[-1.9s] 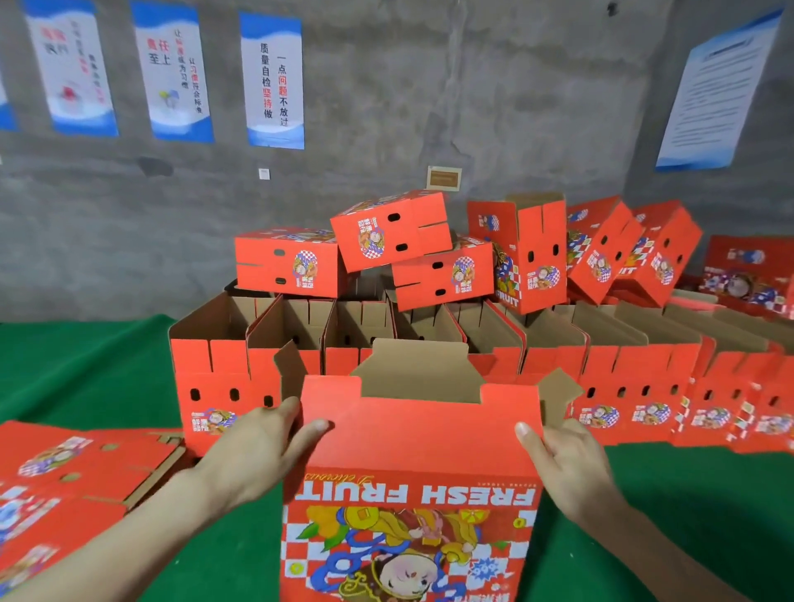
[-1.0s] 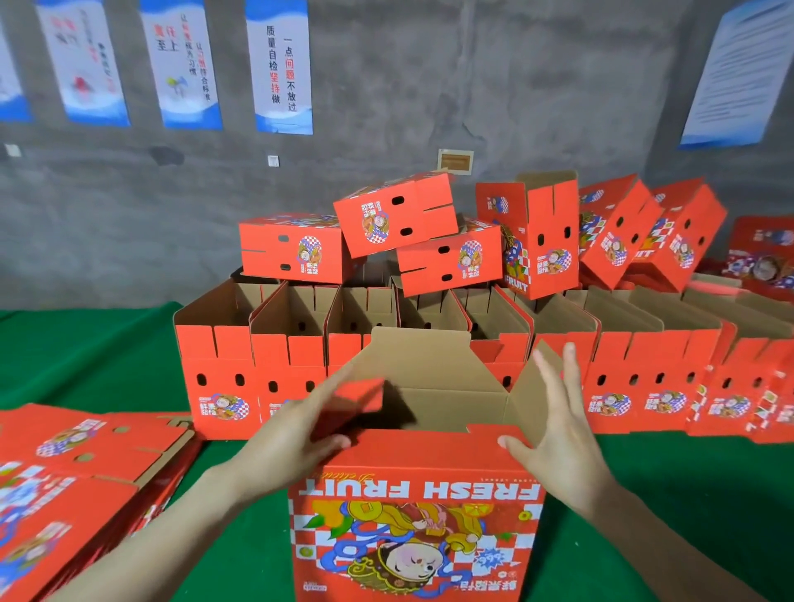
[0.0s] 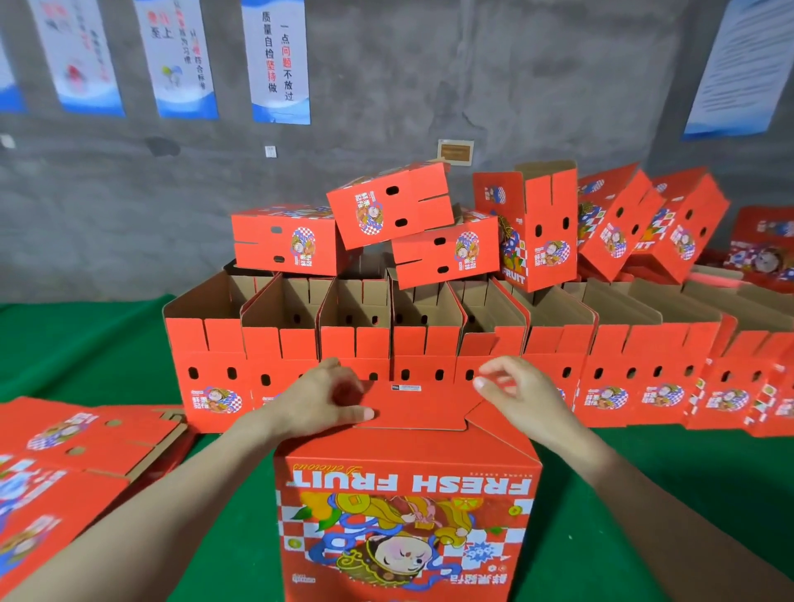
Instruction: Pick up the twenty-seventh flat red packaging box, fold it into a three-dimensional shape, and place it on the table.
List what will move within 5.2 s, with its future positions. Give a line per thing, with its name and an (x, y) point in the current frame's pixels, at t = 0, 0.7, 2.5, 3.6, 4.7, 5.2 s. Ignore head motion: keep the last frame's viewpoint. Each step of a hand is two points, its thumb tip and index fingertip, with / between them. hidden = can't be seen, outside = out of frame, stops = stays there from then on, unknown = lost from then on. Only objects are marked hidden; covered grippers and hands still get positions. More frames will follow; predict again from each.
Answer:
red fresh fruit cardboard box: (407, 490) (406, 495) (395, 454) (433, 471) (725, 269) (665, 243)
left hand: (372, 410)/(364, 395) (372, 432)/(370, 375) (283, 442)/(292, 424) (424, 425)/(424, 440) (475, 349)/(465, 318) (494, 342)/(490, 331)
right hand: (474, 380)/(474, 375) (448, 421)/(448, 376) (502, 518)/(489, 463) (482, 565)/(461, 546) (719, 321)/(717, 300) (667, 269)/(657, 233)

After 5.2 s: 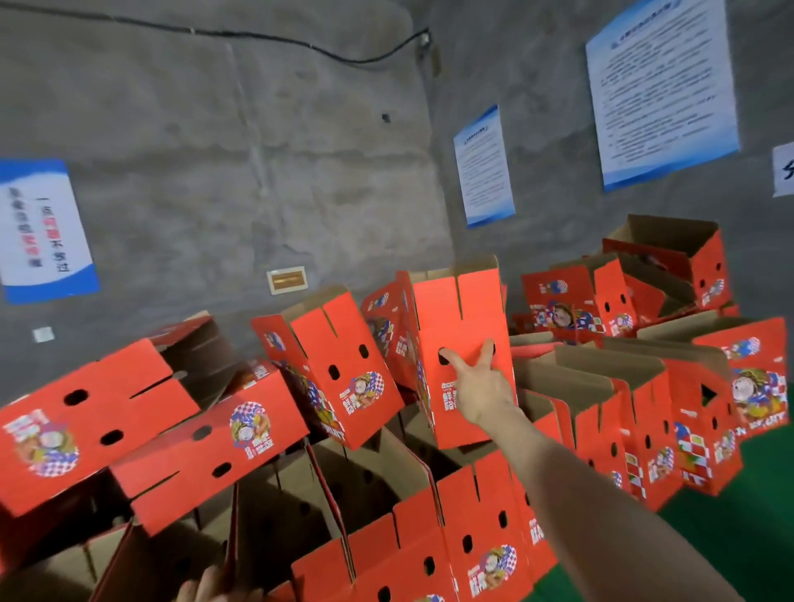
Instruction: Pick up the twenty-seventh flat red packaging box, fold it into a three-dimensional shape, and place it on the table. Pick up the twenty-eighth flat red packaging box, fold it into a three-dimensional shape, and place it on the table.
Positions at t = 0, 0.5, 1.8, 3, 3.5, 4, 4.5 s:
red fresh fruit cardboard box: (457, 354) (485, 345) hidden hidden hidden (487, 397) (487, 397)
left hand: (300, 584)/(299, 555) (273, 556)/(257, 549) unknown
right hand: (471, 383)/(445, 344) (420, 410)/(420, 366) unknown

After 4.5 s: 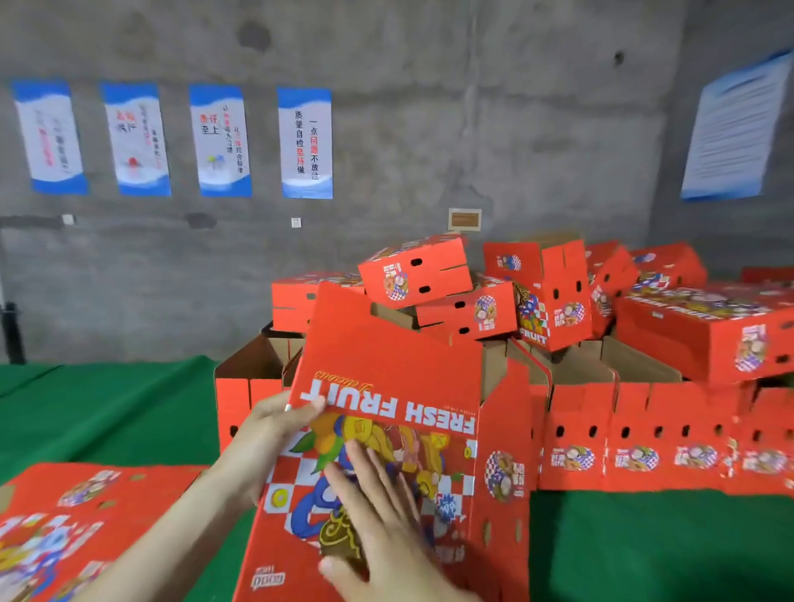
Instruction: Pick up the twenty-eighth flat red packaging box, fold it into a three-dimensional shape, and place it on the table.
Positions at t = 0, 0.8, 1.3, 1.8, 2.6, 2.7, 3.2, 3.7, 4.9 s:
red fresh fruit cardboard box: (391, 459) (386, 479) (408, 525) (421, 507) (419, 541) (418, 542) (413, 554) (409, 541) (413, 543)
left hand: (333, 405)/(346, 408) (297, 414)/(302, 374) (309, 457)/(308, 448) (315, 496)/(307, 448) (325, 455)/(326, 479) (325, 466)/(322, 470) (316, 484)/(310, 454) (325, 501)/(324, 461) (351, 450)/(351, 449)
right hand: (318, 564)/(325, 472) (471, 400)/(474, 384) (474, 384)/(493, 414) (522, 408)/(520, 423) (525, 475)/(566, 525) (519, 474)/(559, 518) (511, 476)/(549, 505) (496, 502)/(497, 497) (432, 453)/(418, 415)

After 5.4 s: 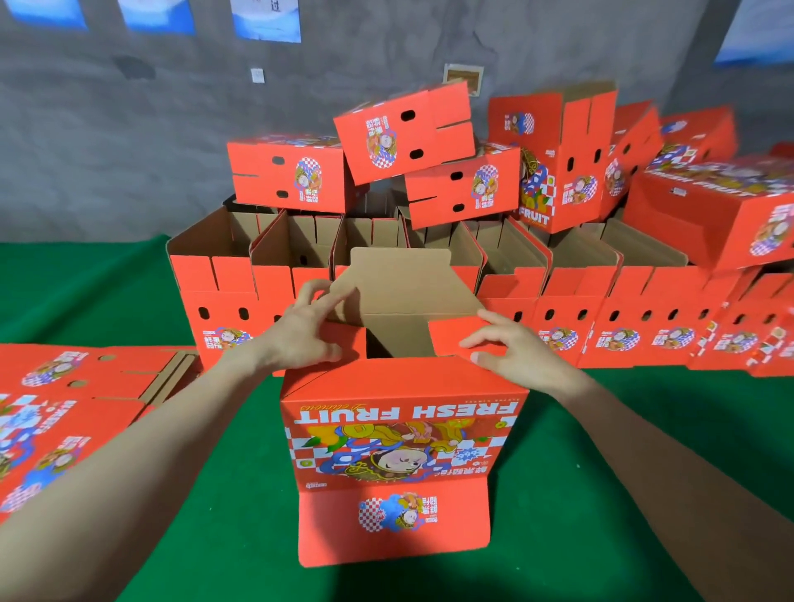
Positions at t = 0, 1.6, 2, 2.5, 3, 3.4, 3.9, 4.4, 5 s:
red fresh fruit cardboard box: (399, 416) (402, 423) (399, 426) (394, 409) (388, 386) (399, 415) (409, 453) (446, 486) (618, 303)
left hand: (344, 353)/(354, 287) (370, 359)/(339, 315) (292, 318)/(310, 336) unknown
right hand: (472, 360)/(457, 349) (443, 348)/(446, 305) (488, 304)/(486, 304) unknown

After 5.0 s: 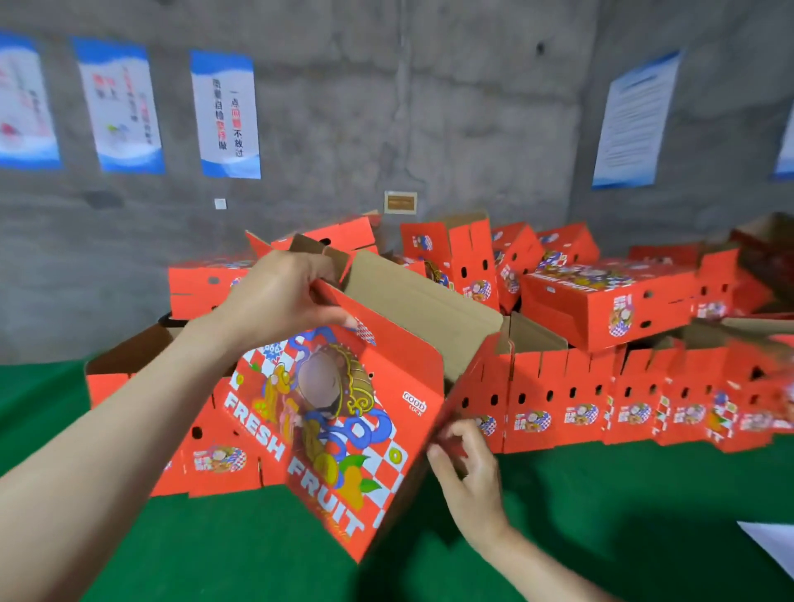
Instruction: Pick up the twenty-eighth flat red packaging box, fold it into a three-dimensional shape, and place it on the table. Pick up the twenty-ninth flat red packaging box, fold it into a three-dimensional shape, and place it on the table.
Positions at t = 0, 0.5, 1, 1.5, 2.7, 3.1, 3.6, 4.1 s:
red fresh fruit cardboard box: (360, 391) (500, 254) (552, 246) (572, 259) (426, 275) stops
left hand: (353, 326)/(329, 307) (424, 271)/(416, 217) (496, 298)/(512, 258) (507, 319)/(523, 286) (171, 515)/(164, 468) outside outside outside
right hand: (425, 448)/(437, 447) (444, 380)/(481, 355) (510, 315)/(537, 298) (533, 336)/(531, 299) (251, 392)/(244, 381) outside outside/(34, 597) outside/(11, 592)

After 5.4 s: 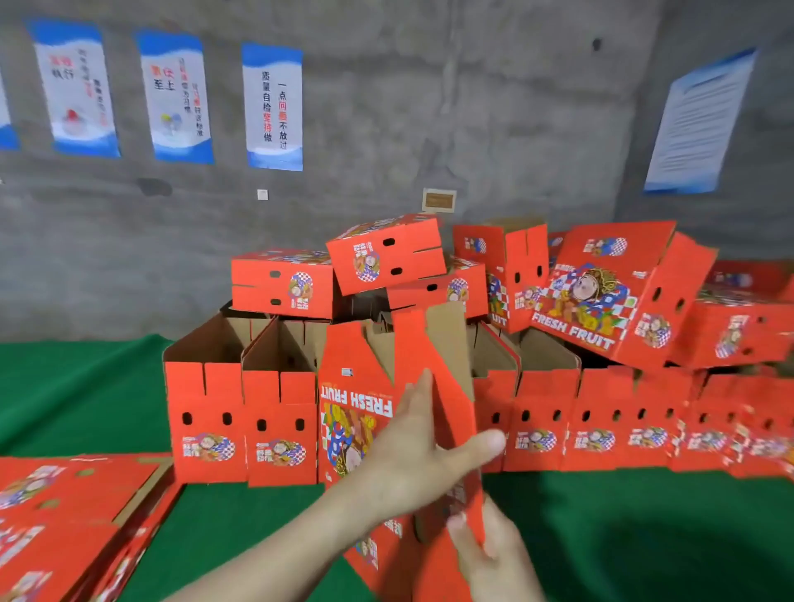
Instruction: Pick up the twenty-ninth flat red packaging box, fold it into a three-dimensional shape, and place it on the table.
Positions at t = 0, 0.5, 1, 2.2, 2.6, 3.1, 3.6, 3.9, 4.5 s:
red fresh fruit cardboard box: (399, 447) (254, 497) (169, 545) (409, 544) (408, 527) (404, 525) (391, 526) stops
left hand: (502, 442)/(424, 361) (233, 386)/(265, 334) (36, 399)/(42, 319) (267, 493)/(271, 459) (276, 526)/(274, 466) (302, 508)/(266, 483) (285, 464)/(273, 435) (280, 473)/(297, 386) (332, 446)/(334, 393)

